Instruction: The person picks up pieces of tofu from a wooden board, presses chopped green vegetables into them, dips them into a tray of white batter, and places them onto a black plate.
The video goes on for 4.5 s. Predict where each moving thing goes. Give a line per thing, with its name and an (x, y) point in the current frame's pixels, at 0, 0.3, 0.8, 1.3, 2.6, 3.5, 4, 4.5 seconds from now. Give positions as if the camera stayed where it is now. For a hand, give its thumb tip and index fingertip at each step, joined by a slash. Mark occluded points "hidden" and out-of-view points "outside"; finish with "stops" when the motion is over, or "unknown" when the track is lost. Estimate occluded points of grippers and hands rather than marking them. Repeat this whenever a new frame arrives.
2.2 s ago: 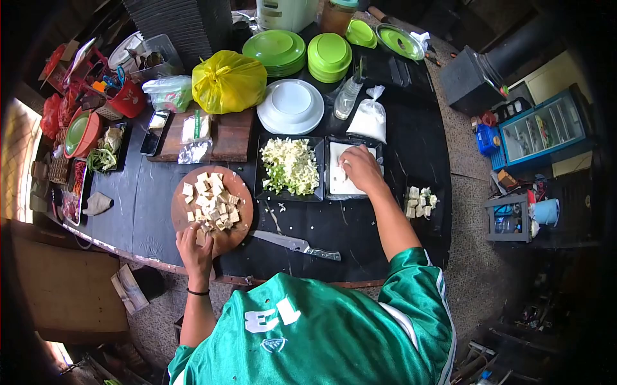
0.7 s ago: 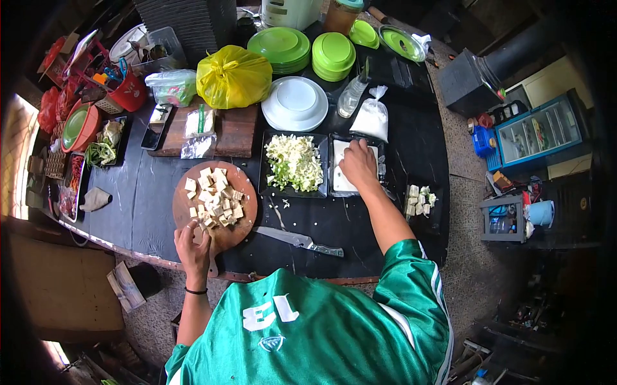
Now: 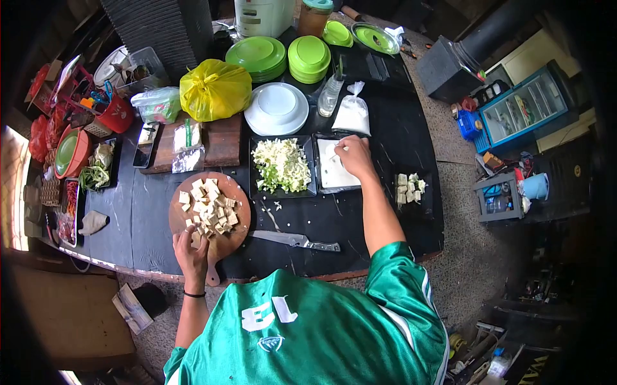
white tofu cube: (340, 147) (345, 149) (353, 154) (357, 157) (362, 156) (363, 167) (405, 186) (419, 208)
left hand: (204, 238)/(198, 225) (204, 242)/(199, 228) (207, 241)/(201, 227) (213, 239)/(207, 223) (215, 237)/(207, 225) (217, 237)/(207, 225) (217, 234)/(208, 222) (222, 233)/(212, 220)
right hand: (336, 149)/(339, 150) (342, 150)/(343, 151) (350, 155)/(352, 156) (356, 158)/(358, 158) (360, 156)/(361, 156) (362, 164)/(364, 164) (408, 188)/(409, 188) (424, 208)/(424, 209)

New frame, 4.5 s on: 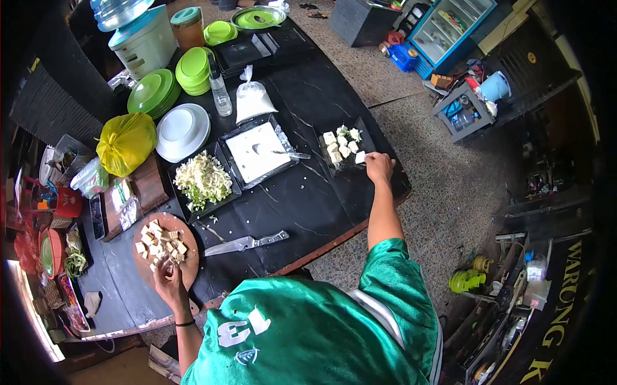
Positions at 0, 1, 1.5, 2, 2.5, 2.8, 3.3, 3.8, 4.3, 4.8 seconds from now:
white tofu cube: hidden (177, 253) (167, 262) (312, 194) (374, 140) (306, 152) (278, 153) (253, 154) (231, 155) (230, 143)
left hand: (175, 265)/(163, 257) (173, 255)/(180, 247) (181, 266)/(184, 259) (183, 259)/(180, 252) (223, 234)/(216, 228) (225, 239)/(217, 232) (188, 283)/(181, 277) (169, 281)/(164, 276) (173, 280)/(169, 275) (174, 281)/(169, 278)
right hand: (366, 155)/(367, 157) (248, 212)/(246, 205) (186, 255)/(183, 249) (320, 195)/(322, 192) (377, 143)/(378, 140) (312, 153)/(313, 151) (242, 137)/(244, 134) (241, 153)/(240, 151) (241, 157)/(240, 151) (238, 141)/(238, 136)

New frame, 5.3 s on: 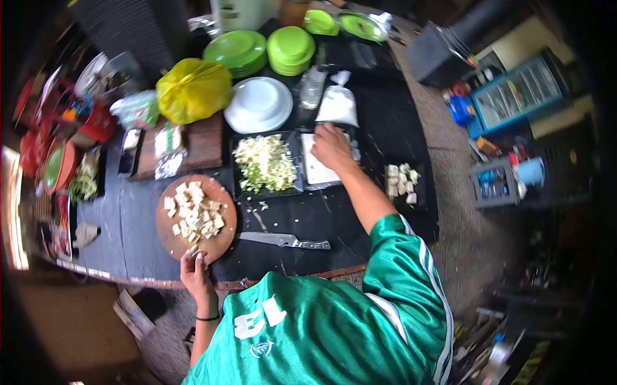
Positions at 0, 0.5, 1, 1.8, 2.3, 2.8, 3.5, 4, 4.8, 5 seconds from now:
white tofu cube: hidden hidden hidden hidden hidden hidden hidden hidden (194, 226) (207, 231)
left hand: (199, 254)/(196, 247) (202, 251)/(200, 244) (211, 251)/(207, 246) (256, 246)/(252, 238) (272, 248)/(267, 240) (249, 250)/(240, 243) (192, 246)/(187, 241) (191, 246)/(186, 241) (193, 234)/(194, 225) (202, 236)/(204, 232)
right hand: (315, 147)/(317, 141) (318, 148)/(322, 143) (325, 140)/(330, 143) (424, 189)/(425, 190) (425, 190)/(426, 190) (380, 197)/(382, 190) (219, 231)/(215, 218) (217, 223)/(217, 218) (197, 232)/(199, 225) (213, 235)/(216, 227)

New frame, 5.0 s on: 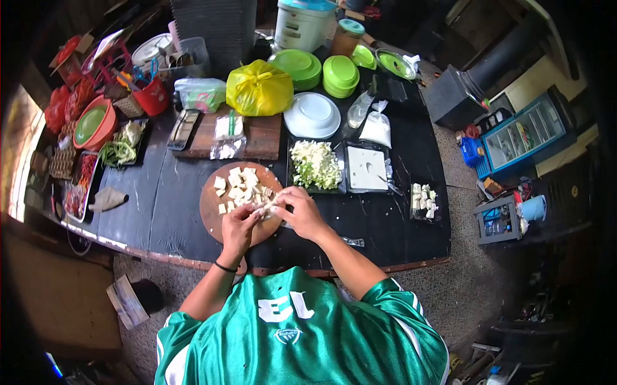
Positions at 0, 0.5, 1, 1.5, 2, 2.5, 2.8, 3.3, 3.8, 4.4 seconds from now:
white tofu cube: (267, 207) (359, 154) (359, 156) (358, 157) (358, 159) (363, 158) (356, 161) hidden hidden (371, 165)
left hand: (260, 211)/(261, 209) (250, 220)/(243, 209) (255, 224)/(244, 215) (257, 223)/(246, 216) (255, 226)/(245, 219) (255, 228)/(246, 222) (256, 229)/(247, 222) (253, 232)/(245, 225) (255, 231)/(247, 224) (272, 225)/(264, 217)
right hand: (274, 210)/(278, 203) (358, 152)/(360, 150) (360, 155)/(360, 152) (357, 159)/(360, 155) (359, 160)/(361, 154) (362, 162)/(363, 155) (358, 166)/(361, 157) (356, 163)/(360, 156) (364, 151)/(364, 150) (370, 165)/(373, 164)

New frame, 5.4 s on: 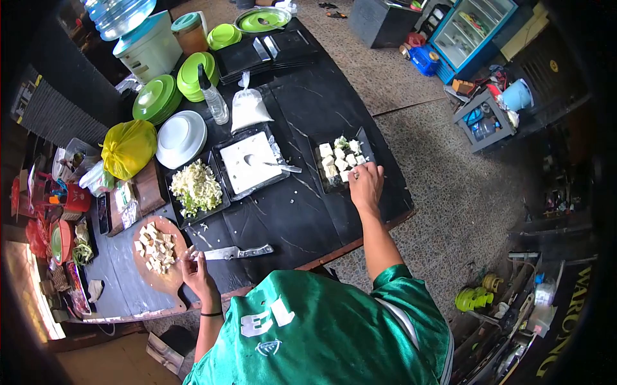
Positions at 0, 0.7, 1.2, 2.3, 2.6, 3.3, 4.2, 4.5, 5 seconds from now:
white tofu cube: hidden (151, 227) (151, 227) (150, 227) (144, 231) (232, 148) (235, 164) (233, 160) (231, 153)
left hand: (200, 253)/(194, 247) (166, 278)/(154, 274) (157, 277)/(151, 274) (154, 279)/(146, 274) (144, 273)/(138, 270) (158, 278)/(153, 274) (163, 281)/(158, 278) (162, 281)/(158, 279) (162, 270)/(159, 267)
right hand: (350, 174)/(355, 172) (201, 246)/(197, 239) (151, 237)/(147, 228) (148, 234)/(145, 227) (139, 236)/(140, 229) (227, 152)/(229, 147) (230, 171)/(229, 159) (228, 164)/(231, 154) (226, 154)/(229, 149)

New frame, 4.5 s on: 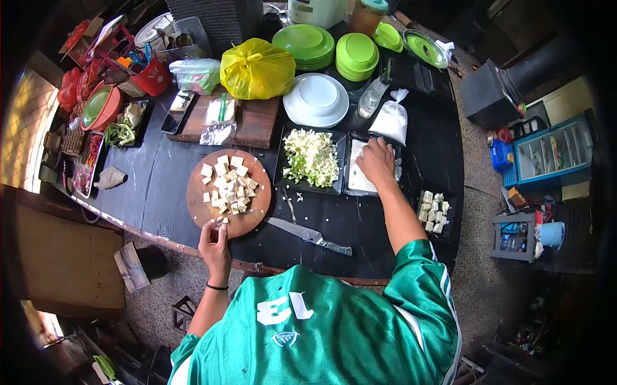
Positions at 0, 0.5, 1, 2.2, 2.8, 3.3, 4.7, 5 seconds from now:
white tofu cube: (363, 157) (367, 151) (378, 167) (371, 185) (325, 177) (246, 191) stops
left hand: (222, 226)/(217, 220) (233, 216)/(231, 210) (257, 211)/(255, 203) (365, 179)/(370, 181) (320, 179)/(326, 180) (227, 196)/(237, 199) (220, 196)/(230, 199) (221, 196)/(231, 198)
right hand: (360, 159)/(366, 152) (370, 152)/(373, 149) (377, 164)/(382, 162) (383, 193)/(382, 188) (382, 179)/(384, 173) (300, 172)/(298, 162) (301, 154)/(304, 151) (303, 154)/(309, 151)

